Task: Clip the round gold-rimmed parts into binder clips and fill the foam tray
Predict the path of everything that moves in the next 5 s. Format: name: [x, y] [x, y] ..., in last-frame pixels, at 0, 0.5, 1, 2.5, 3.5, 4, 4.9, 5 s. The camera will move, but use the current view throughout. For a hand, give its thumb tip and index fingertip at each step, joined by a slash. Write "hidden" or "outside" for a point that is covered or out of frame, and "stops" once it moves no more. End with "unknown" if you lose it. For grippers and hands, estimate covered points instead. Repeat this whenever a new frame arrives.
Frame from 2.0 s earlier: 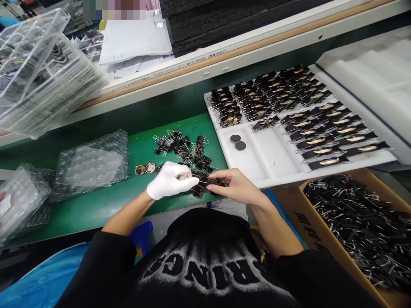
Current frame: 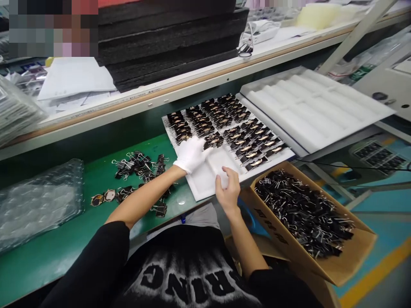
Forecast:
pale-faced gold-rimmed round part: [110, 195] [110, 195] [110, 195] [110, 191] [147, 187] [156, 201] [146, 197] [147, 197]
black round disc: hidden hidden hidden [188, 155] [150, 187] [156, 200] [146, 196] [147, 197]
black binder clip: hidden hidden hidden hidden hidden [118, 172] [148, 183] [149, 183]
left hand: [211, 148]/[202, 148] [213, 148]/[204, 144] [203, 163]/[197, 158] [112, 192]/[111, 191] [150, 191]/[152, 189] [118, 171]/[107, 186] [143, 191]/[129, 200] [148, 192]/[130, 199]
right hand: [221, 176]/[223, 167] [219, 178]/[216, 169] [220, 180]/[216, 172] [188, 157]/[190, 156] [150, 190]/[153, 188] [154, 197]/[157, 196] [146, 195]/[146, 193] [147, 196]/[148, 195]

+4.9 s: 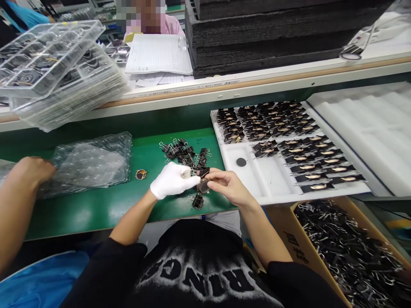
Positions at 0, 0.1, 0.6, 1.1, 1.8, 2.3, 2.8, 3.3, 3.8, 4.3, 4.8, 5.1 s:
pale-faced gold-rimmed round part: [204, 186] [205, 187] [219, 182] [219, 167] [237, 174] [223, 176] [204, 184] [218, 179] [218, 186] [223, 182] [256, 183] [272, 174]
black round disc: [205, 186] [206, 187] [220, 182] [220, 167] [238, 173] [223, 175] [205, 184] [219, 179] [218, 185] [224, 181] [257, 182] [272, 177]
black binder clip: [202, 172] [202, 172] [207, 182] [211, 173] [232, 181] [221, 185] [208, 190] [216, 189] [225, 188] [246, 186] [266, 184] [281, 177]
black binder clip: hidden hidden hidden hidden [175, 154] [167, 164] [196, 175] [203, 176] [208, 184] [216, 182] [247, 181] [260, 171]
left hand: [196, 178]/[181, 183] [198, 181]/[182, 182] [198, 181]/[186, 183] [201, 178]/[193, 187] [178, 161]/[167, 170] [167, 160]/[160, 167] [196, 168]/[188, 180] [198, 170]/[184, 179] [201, 178]/[185, 184] [220, 175]/[211, 187] [252, 180]/[239, 185] [268, 175]/[254, 173]
right hand: [207, 184]/[203, 182] [208, 186]/[204, 184] [223, 179]/[217, 177] [222, 168]/[220, 169] [241, 168]/[233, 171] [225, 170]/[220, 174] [205, 179]/[202, 177] [214, 178]/[213, 176] [209, 191]/[215, 187] [226, 185]/[222, 182] [261, 185]/[260, 180] [291, 188]/[305, 178]

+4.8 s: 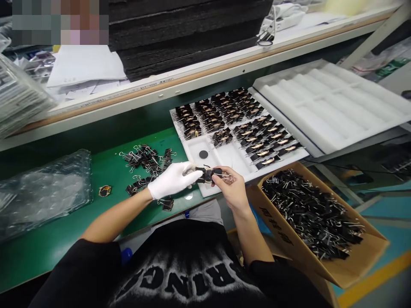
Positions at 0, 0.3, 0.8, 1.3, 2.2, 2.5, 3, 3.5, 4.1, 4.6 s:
pale-faced gold-rimmed round part: [209, 175] [224, 162] [226, 143] [229, 148] stops
dark gold-rimmed round part: [105, 191] [105, 191] [105, 191] [105, 191] [109, 193] [111, 191] [127, 177] [153, 169] [159, 177] [172, 176]
black round disc: [209, 174] [224, 164] hidden hidden hidden hidden hidden hidden hidden hidden
black round disc: [204, 154] [204, 154] [204, 154] [204, 154] [204, 154] [204, 160] [179, 171] [155, 173] [162, 177] [172, 175]
black binder clip: [217, 173] [232, 163] [232, 142] [234, 145] stops
black binder clip: [200, 175] [214, 161] [219, 156] [222, 151] stops
left hand: [202, 172]/[194, 180] [219, 164]/[209, 165] [231, 148]/[220, 146] [222, 152]/[215, 148] [112, 197]/[108, 188] [116, 193]/[107, 190] [121, 179]/[125, 172] [149, 174]/[154, 165] [157, 177]/[163, 171] [144, 170]/[144, 171]
right hand: [212, 175]/[213, 170] [239, 171]/[248, 159] [229, 174]/[230, 166] [227, 174]/[226, 166] [205, 163]/[201, 153] [204, 163]/[202, 155] [178, 170]/[177, 168] [157, 173]/[158, 168] [164, 179]/[164, 175] [172, 173]/[173, 172]

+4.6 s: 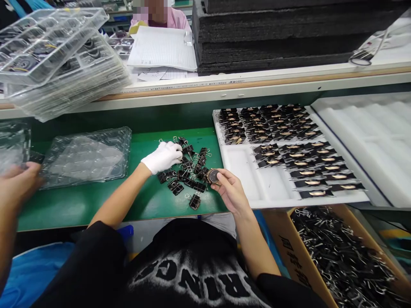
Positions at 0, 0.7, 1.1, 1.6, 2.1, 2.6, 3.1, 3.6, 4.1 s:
dark gold-rimmed round part: [214, 176] [205, 177] [195, 187] [190, 201] [194, 186] [196, 183] [197, 187] [208, 186] [208, 191]
black round disc: [214, 175] [205, 177] [196, 187] [193, 200] [198, 183] [199, 182] [199, 187] [209, 184] [210, 190]
black binder clip: hidden [176, 152] [192, 171] [185, 187] [183, 187] [189, 186] [192, 188] [215, 177] [216, 183]
left hand: [179, 160]/[178, 161] [179, 153]/[175, 150] [197, 172]/[196, 165] [195, 193]/[176, 196] [180, 185]/[165, 196] [185, 184]/[173, 196] [187, 188]/[172, 198] [179, 165]/[187, 162] [185, 175]/[193, 168]
right hand: [216, 173]/[214, 172] [208, 175]/[206, 173] [198, 186]/[197, 182] [195, 202]/[194, 197] [199, 183]/[199, 180] [199, 180]/[199, 176] [199, 184]/[197, 180] [209, 185]/[209, 179] [210, 189]/[210, 184]

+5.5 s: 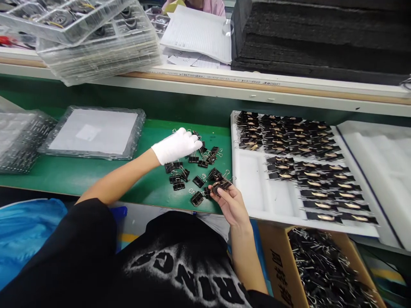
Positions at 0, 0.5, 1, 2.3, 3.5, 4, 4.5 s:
dark gold-rimmed round part: [217, 187] [219, 181] [216, 190] [231, 181] [241, 200] [296, 186] [292, 180]
black round disc: [217, 188] [219, 184] [217, 192] [233, 180] [242, 203] [299, 189] hidden
black binder clip: [225, 184] [226, 178] [225, 187] [241, 177] [252, 204] [304, 189] [300, 182]
black binder clip: [200, 143] [209, 167] [205, 168] [208, 180] [229, 195] [286, 184] hidden
left hand: [187, 143]/[193, 147] [205, 170]/[209, 159] [212, 174]/[207, 167] [206, 187]/[192, 187] [239, 182]/[236, 203] [297, 189]/[292, 181] [294, 185]/[287, 173]
right hand: [217, 188]/[218, 183] [221, 183]/[219, 174] [218, 193]/[217, 182] [233, 181]/[231, 177] [244, 201]/[248, 194] [287, 227]/[293, 225] [285, 258]/[281, 251]

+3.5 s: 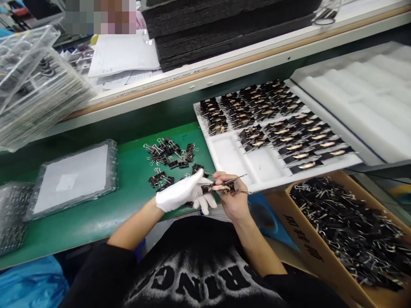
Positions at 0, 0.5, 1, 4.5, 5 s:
dark gold-rimmed round part: [218, 187] [266, 152] stops
black round disc: [218, 190] [269, 154] hidden hidden hidden
black binder clip: [229, 187] [275, 151] [271, 146] stops
black binder clip: [207, 187] [256, 153] hidden [256, 152] [256, 152]
left hand: [207, 172]/[216, 191] [266, 155]/[261, 148] [266, 151]/[257, 143] [331, 256]/[314, 237] outside/[360, 304]
right hand: [217, 188]/[222, 180] [273, 193]/[278, 189] [292, 220]/[288, 215] unknown

